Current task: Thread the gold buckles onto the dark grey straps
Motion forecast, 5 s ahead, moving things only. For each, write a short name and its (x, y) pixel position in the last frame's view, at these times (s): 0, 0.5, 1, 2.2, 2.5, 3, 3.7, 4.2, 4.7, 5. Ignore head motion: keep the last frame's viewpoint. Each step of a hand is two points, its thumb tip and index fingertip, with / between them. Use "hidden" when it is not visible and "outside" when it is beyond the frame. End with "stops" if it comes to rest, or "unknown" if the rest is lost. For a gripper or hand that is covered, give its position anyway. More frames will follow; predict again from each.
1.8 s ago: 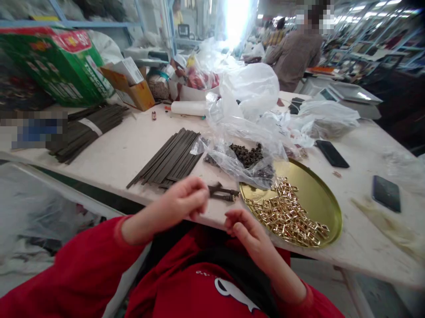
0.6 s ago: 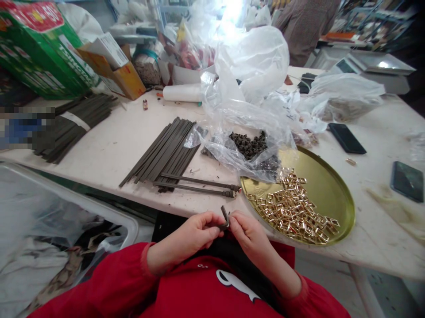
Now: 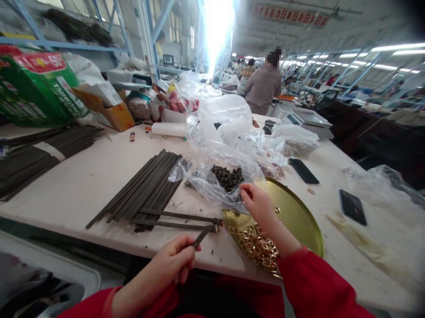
dark grey strap: (201, 238) (205, 227) (219, 227) (215, 238) (215, 253) (220, 262) (219, 237) (213, 262) (221, 283) (223, 296)
gold buckle: hidden hidden hidden hidden hidden hidden hidden (249, 236) (242, 310) (233, 316)
small dark keeper loop: hidden hidden (227, 220) (222, 231) (222, 246) (223, 258) hidden hidden hidden hidden
left hand: (198, 249)/(199, 252) (204, 231)/(202, 241) (218, 232)/(217, 239) (210, 245)/(211, 253) (207, 260)/(208, 272) (215, 272)/(221, 253) (214, 242)/(214, 250) (218, 273)/(217, 281) (235, 302)/(226, 302) (231, 314)/outside
right hand: (241, 193)/(237, 190) (234, 185)/(233, 185) (230, 220)/(229, 215) (227, 232)/(228, 234) (226, 249)/(227, 241) (224, 267)/(226, 256) (254, 229)/(255, 230) (249, 237)/(252, 237) outside/(237, 287) outside/(225, 290)

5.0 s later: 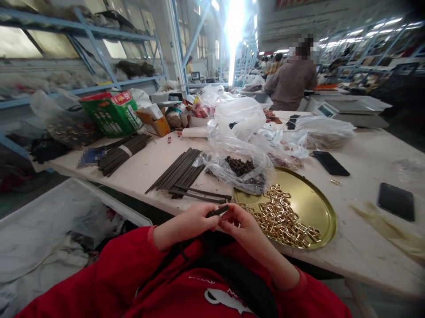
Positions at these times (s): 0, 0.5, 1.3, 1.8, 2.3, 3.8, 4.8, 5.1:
dark grey strap: (216, 212) (203, 220) (200, 225) (196, 249) (209, 234) (211, 236) (214, 223) (214, 224)
gold buckle: (220, 218) (211, 220) (208, 226) (201, 244) (216, 227) (210, 234) (211, 223) (210, 223)
left hand: (219, 218)/(217, 225) (200, 224)/(203, 232) (203, 230)/(200, 237) (197, 247)/(197, 258) (206, 236)/(208, 244) (212, 234)/(207, 237) (212, 221)/(208, 228) (210, 224)/(206, 230)
right hand: (218, 222)/(219, 213) (212, 217)/(211, 212) (204, 228)/(212, 221) (203, 248)/(210, 236) (215, 231)/(218, 224) (218, 236)/(211, 233) (212, 227)/(211, 220) (212, 229)/(211, 220)

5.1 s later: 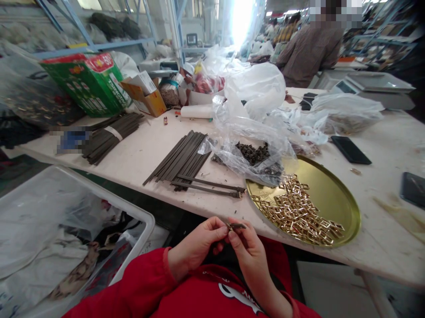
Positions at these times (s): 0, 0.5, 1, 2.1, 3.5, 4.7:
dark grey strap: (233, 227) (231, 229) (227, 234) (233, 231) (225, 229) (227, 251)
left hand: (230, 228)/(222, 233) (230, 225)/(224, 230) (226, 229)/(224, 233) (230, 233)/(232, 233) (224, 229)/(231, 230) (227, 249)/(228, 258)
right hand: (232, 233)/(229, 222) (242, 232)/(232, 218) (235, 236)/(230, 234) (233, 231)/(237, 226) (232, 235)/(226, 226) (230, 247)/(223, 246)

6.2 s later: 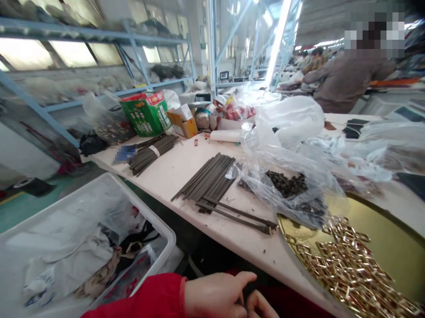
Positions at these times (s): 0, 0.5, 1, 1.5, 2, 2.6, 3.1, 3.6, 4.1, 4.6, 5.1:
dark grey strap: hidden hidden (255, 294) (259, 284) (260, 286) (260, 285) (259, 288) (264, 295) (265, 294) (267, 279) (268, 260)
gold buckle: hidden hidden hidden (278, 282) (280, 286) (282, 287) (284, 294) (283, 294) (281, 289) (275, 272) (270, 248)

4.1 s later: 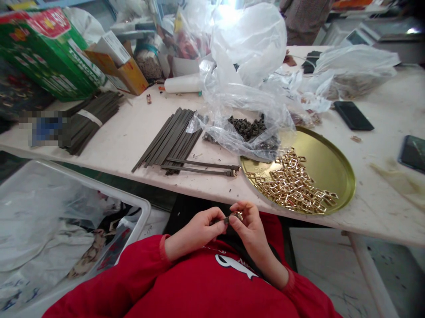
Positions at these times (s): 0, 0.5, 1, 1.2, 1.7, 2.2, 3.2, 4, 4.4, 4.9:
dark grey strap: (226, 223) (228, 211) (229, 197) (218, 183) (219, 178) (219, 174) (223, 175) (228, 193) (226, 197) (225, 202)
gold buckle: (238, 215) (234, 205) (230, 188) (229, 180) (229, 177) (229, 172) hidden hidden hidden hidden
small dark keeper loop: hidden hidden hidden hidden hidden (248, 133) hidden (233, 192) (230, 196) (231, 206)
left hand: (229, 223)/(224, 228) (228, 213)/(226, 217) (228, 197)/(235, 194) (226, 182)/(230, 185) (227, 178)/(228, 183) (226, 174)/(227, 178) (228, 179)/(231, 182) (219, 191)/(226, 193) (223, 200)/(226, 192) (225, 206)/(235, 203)
right hand: (231, 217)/(238, 206) (236, 207)/(237, 208) (233, 188)/(235, 187) (243, 165)/(245, 161) (239, 137)/(241, 140) (248, 131)/(254, 134) (228, 173)/(229, 171) (234, 188)/(229, 188) (236, 193)/(236, 196) (229, 203)/(235, 205)

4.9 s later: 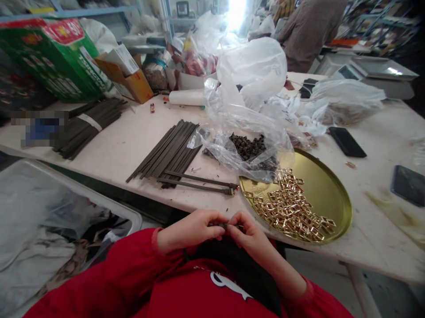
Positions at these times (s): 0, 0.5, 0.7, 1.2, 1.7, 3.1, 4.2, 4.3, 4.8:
dark grey strap: (222, 226) (230, 251) (232, 254) (230, 259) (221, 231) (199, 191) (194, 215) stops
small dark keeper loop: (228, 232) (228, 243) (230, 242) hidden hidden hidden hidden hidden hidden
dark grey strap: hidden hidden hidden hidden hidden hidden (218, 194) (206, 217) (215, 237)
left hand: (222, 231)/(232, 227) (224, 243)/(231, 236) (225, 248)/(221, 255) (225, 247)/(220, 255) (224, 230)/(222, 233) (203, 176)/(199, 180) (195, 207)/(199, 206) (197, 221)/(203, 219) (199, 223)/(200, 224)
right hand: (226, 227)/(233, 229) (232, 243)/(236, 245) (234, 243)/(237, 245) (236, 243)/(230, 236) (229, 226)/(222, 218) (220, 190)/(219, 179) (254, 180)/(246, 187) (252, 186)/(244, 188) (240, 217)/(232, 221)

